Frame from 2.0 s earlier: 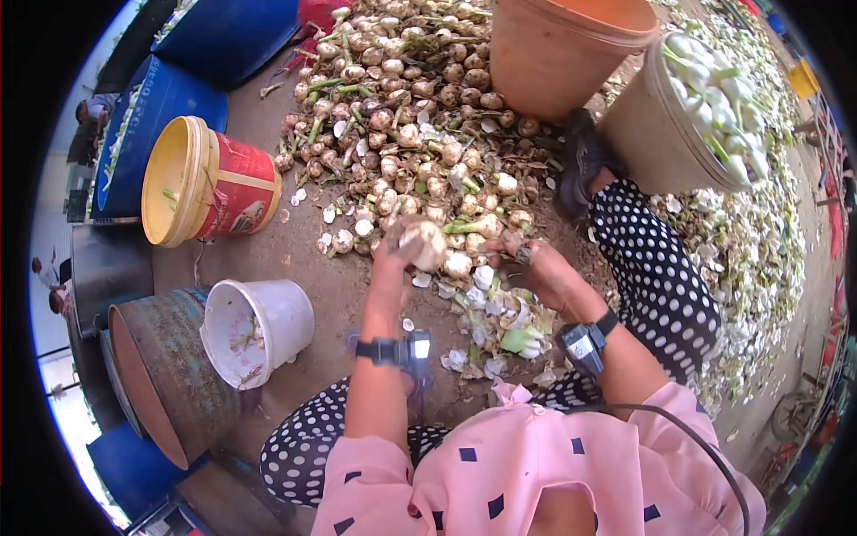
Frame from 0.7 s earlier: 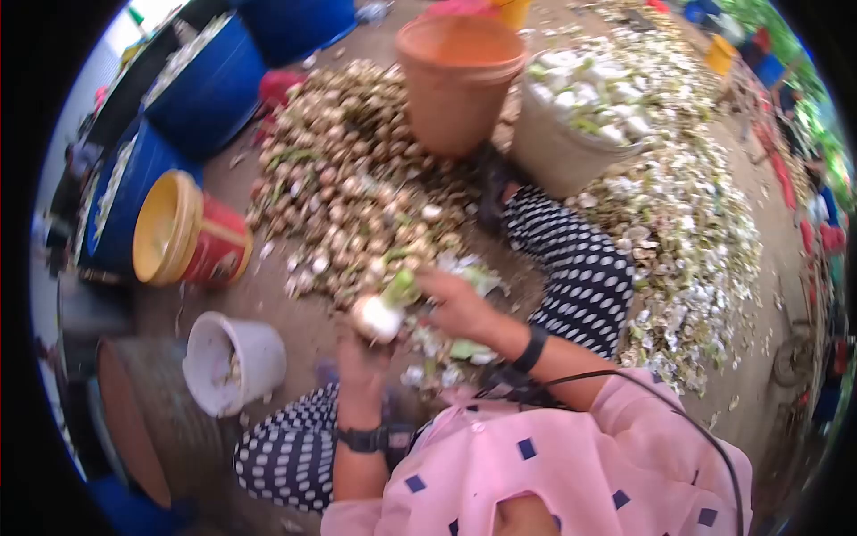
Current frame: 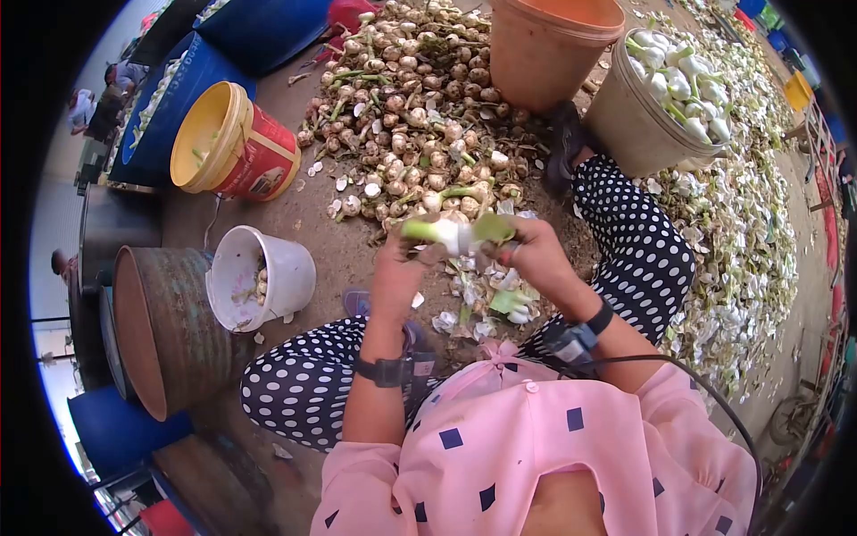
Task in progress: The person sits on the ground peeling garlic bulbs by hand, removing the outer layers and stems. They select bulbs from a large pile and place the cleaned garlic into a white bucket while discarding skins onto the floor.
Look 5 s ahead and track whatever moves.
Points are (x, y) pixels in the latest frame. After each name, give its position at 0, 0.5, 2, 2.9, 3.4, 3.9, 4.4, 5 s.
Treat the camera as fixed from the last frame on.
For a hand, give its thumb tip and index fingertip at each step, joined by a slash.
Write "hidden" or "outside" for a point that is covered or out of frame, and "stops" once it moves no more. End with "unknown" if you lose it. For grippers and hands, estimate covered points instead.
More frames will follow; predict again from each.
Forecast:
garlic bulb with green stem: (445, 236) (457, 257) hidden hidden hidden hidden hidden hidden
garlic bulb with green stem: (478, 192) (478, 192) (475, 171) (443, 219) (459, 236) (456, 251) (374, 224) (524, 38)
left hand: (443, 247)/(433, 219) (443, 269)/(434, 249) (369, 199)/(364, 188) (439, 220)/(431, 195) (438, 218)/(459, 215) (441, 261)/(432, 235) (352, 243)/(357, 225) (414, 236)/(416, 229)
right hand: (490, 254)/(478, 236) (522, 269)/(515, 234) (464, 191)/(465, 187) (461, 214)/(458, 214) (488, 233)/(477, 209) (490, 237)/(482, 229) (529, 271)/(523, 270) (532, 53)/(519, 50)

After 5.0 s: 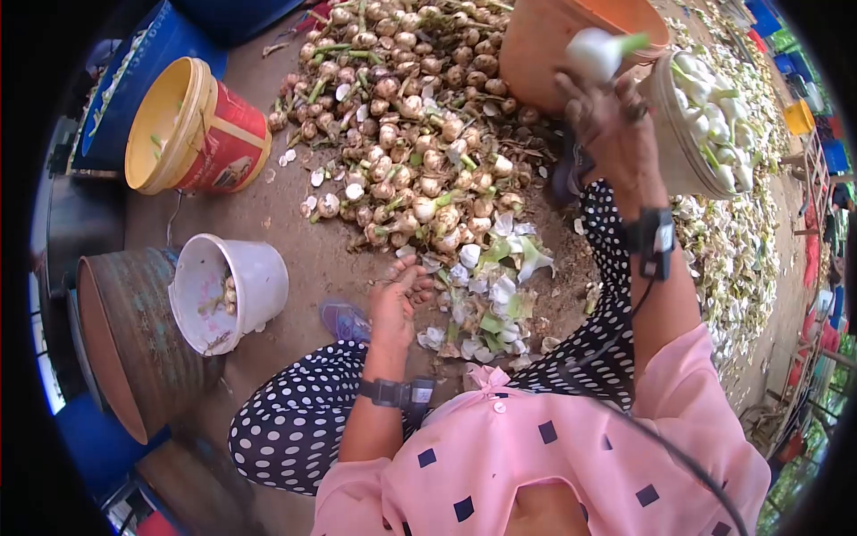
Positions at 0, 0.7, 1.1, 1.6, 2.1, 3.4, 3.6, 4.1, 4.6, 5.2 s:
garlic bulb with short stem: (447, 240) (431, 247) (449, 302) (450, 316) (456, 317) (455, 307) (459, 314) (470, 323) (479, 326) (486, 296)
small peeling knife: hidden hidden (481, 294) (487, 304) (497, 308) hidden hidden hidden (565, 314) hidden
left hand: (412, 270)/(413, 257) (443, 269)/(418, 230) (474, 313)/(437, 280) (463, 334)/(446, 292) (452, 312)/(454, 295) (455, 289)/(442, 280) (464, 299)/(448, 286) (474, 313)/(462, 307) (446, 294)/(465, 277) (466, 299)/(469, 282)
right hand: (610, 83)/(592, 72) (445, 239)/(436, 243) (469, 280)/(454, 271) (474, 312)/(474, 283) (481, 311)/(483, 301) (481, 325)/(490, 317) (481, 321)/(490, 303) (495, 322)/(503, 312) (543, 316)/(519, 310) (486, 321)/(474, 274)

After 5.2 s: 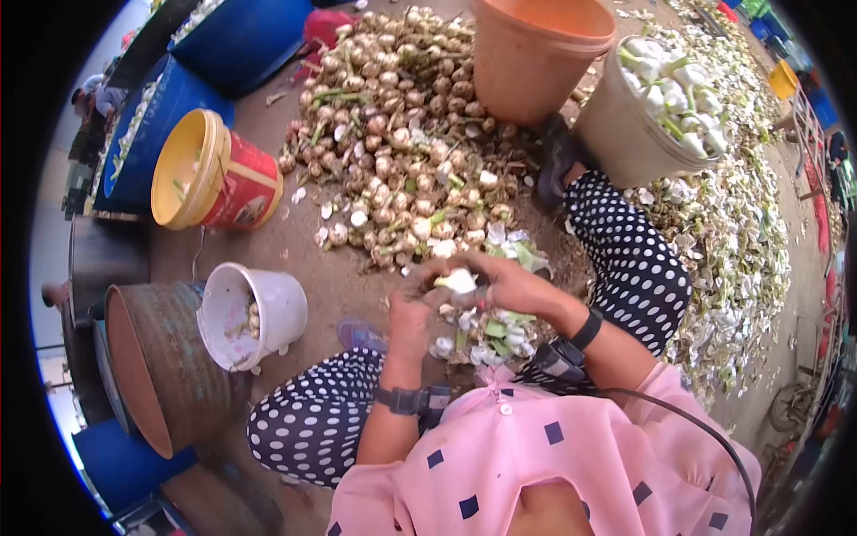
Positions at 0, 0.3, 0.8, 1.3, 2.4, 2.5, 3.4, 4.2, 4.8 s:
garlic bulb with short stem: (459, 281) (518, 40) hidden hidden hidden hidden hidden hidden hidden
garlic bulb with green stem: (443, 248) (443, 248) (438, 247) (442, 295) (426, 296) (428, 309) (425, 306) (171, 183) hidden
left hand: (444, 286)/(443, 271) (386, 268)/(387, 258) (406, 279)/(415, 281) (425, 293)/(433, 300) (435, 298)/(415, 267) (400, 284)/(436, 268) (397, 295)/(402, 280) (174, 243)/(177, 223) (406, 262)/(392, 243)
right hand: (461, 303)/(450, 266) (517, 79)/(503, 68) (440, 259)/(453, 236) (459, 296)/(450, 285) (459, 288)/(449, 272) (459, 283)/(445, 271) (498, 265)/(486, 267) (493, 303)/(491, 294) (441, 232)/(442, 222)

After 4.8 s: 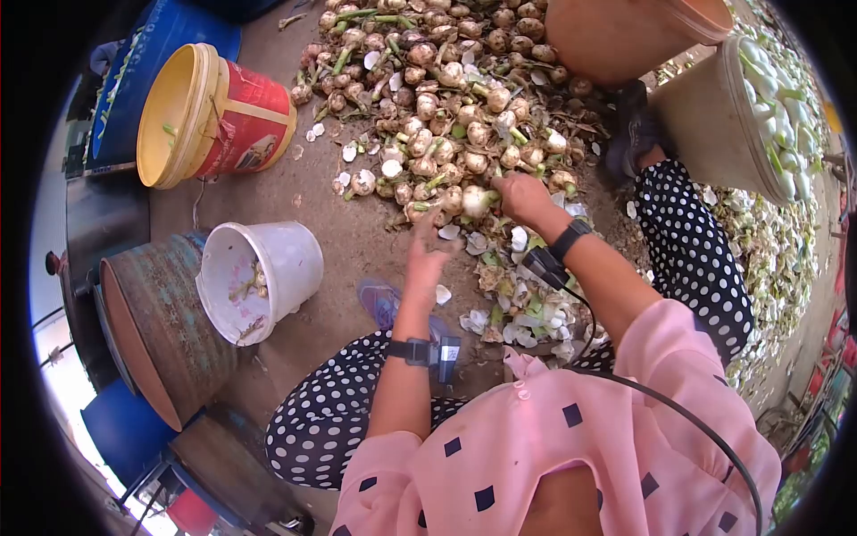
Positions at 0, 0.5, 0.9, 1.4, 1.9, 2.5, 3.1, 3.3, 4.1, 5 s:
garlic bulb with green stem: (475, 201) (527, 288) (522, 324) (536, 347) (522, 340) (470, 313) (439, 248) (196, 177) hidden hidden
large garlic bulb with green stem: hidden hidden hidden hidden hidden hidden hidden hidden (555, 190) (514, 361)
small peeling knife: hidden (560, 275) (588, 294) hidden hidden hidden hidden hidden hidden (565, 349)
left hand: (456, 240)/(438, 213) (550, 304)/(536, 260) (499, 322)/(531, 293) (546, 364)/(535, 317) (501, 340)/(496, 307) (425, 322)/(421, 303) (373, 267)/(380, 252) (188, 259)/(194, 220) (526, 226)/(502, 186) (499, 378)/(506, 320)
right hand: (497, 201)/(499, 188) (549, 270)/(538, 253) (568, 328)/(558, 299) (567, 329)/(556, 319) (585, 332)/(571, 311) (713, 325)/(666, 290) (517, 302)/(507, 248) (541, 243)/(537, 222) (581, 180)/(566, 170) (549, 356)/(548, 341)

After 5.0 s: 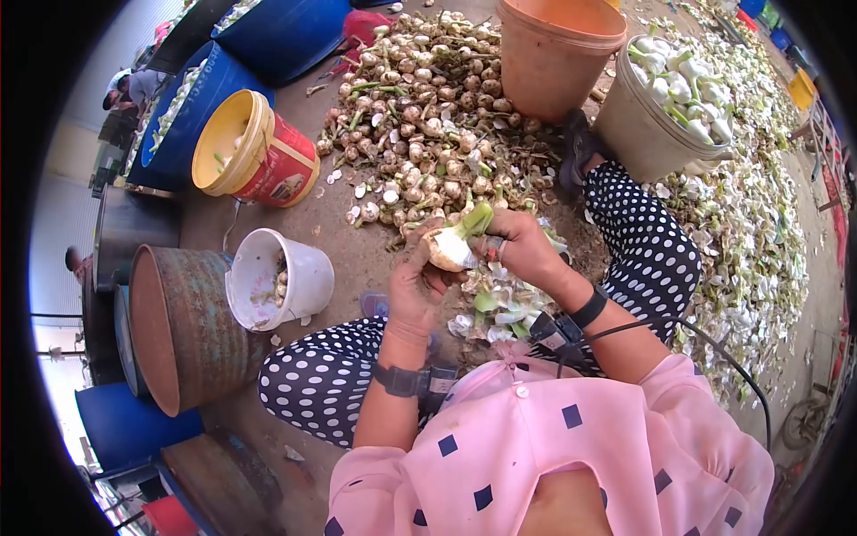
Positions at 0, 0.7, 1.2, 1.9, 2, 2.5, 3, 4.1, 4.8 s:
large garlic bulb with green stem: (449, 248) (463, 254) (450, 255) (459, 254) (457, 254) (454, 253) (198, 149) hidden hidden
garlic bulb with green stem: hidden hidden hidden hidden hidden hidden hidden (452, 228) (444, 255)
small peeling knife: (485, 240) (512, 237) hidden hidden hidden hidden hidden (477, 220) hidden
left hand: (434, 248)/(442, 225) (451, 265)/(434, 226) (438, 262)/(432, 255) (460, 276)/(457, 264) (462, 275)/(459, 262) (437, 271)/(428, 254) (200, 194)/(206, 173) (470, 238)/(451, 206) (435, 220)/(473, 227)
right hand: (472, 242)/(473, 237) (491, 231)/(482, 226) (542, 254)/(537, 235) (492, 273)/(495, 263) (489, 273)/(492, 266) (508, 239)/(509, 231) (515, 270)/(516, 270) (462, 211)/(460, 218) (476, 257)/(467, 254)

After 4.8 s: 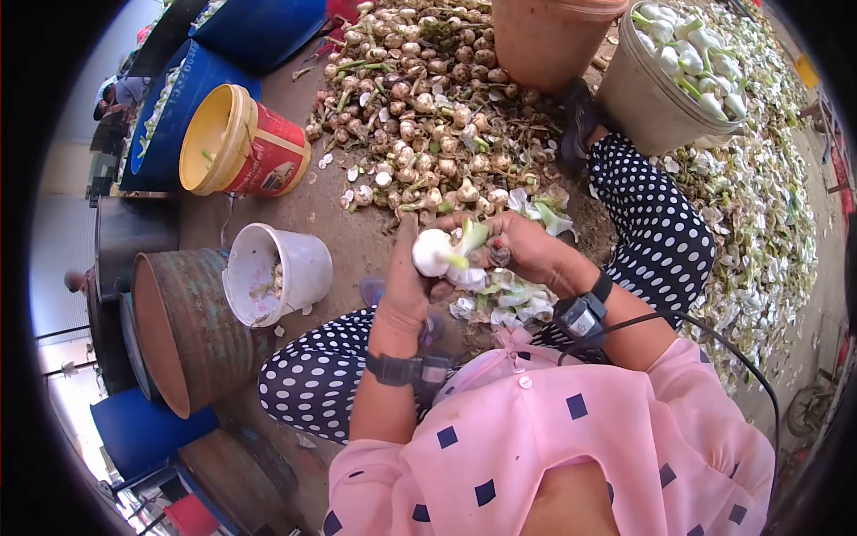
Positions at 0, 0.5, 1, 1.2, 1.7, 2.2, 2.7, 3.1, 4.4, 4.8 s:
garlic bulb with green stem: (433, 252) (456, 234) (460, 242) (456, 247) (489, 206) hidden hidden hidden hidden hidden
garlic bulb with green stem: hidden hidden hidden hidden hidden (505, 156) (438, 201) (422, 239) (423, 251) (448, 245)
small peeling knife: hidden hidden (484, 255) (480, 267) hidden hidden hidden hidden hidden (474, 233)
left hand: (420, 214)/(464, 218) (433, 227)/(436, 225) (447, 251)/(446, 246) (444, 255)/(442, 248) (457, 244)/(440, 206) (441, 225)/(438, 211) (446, 211)/(426, 187) (413, 238)/(415, 215) (393, 232)/(419, 223) (445, 250)/(442, 218)
right hand: (468, 254)/(458, 249) (492, 247)/(481, 236) (486, 251)/(470, 218) (491, 262)/(468, 232) (488, 215)/(482, 191) (496, 156)/(505, 153) (452, 177)/(451, 187) (443, 225)/(442, 222) (515, 249)/(509, 220) (470, 237)/(466, 230)

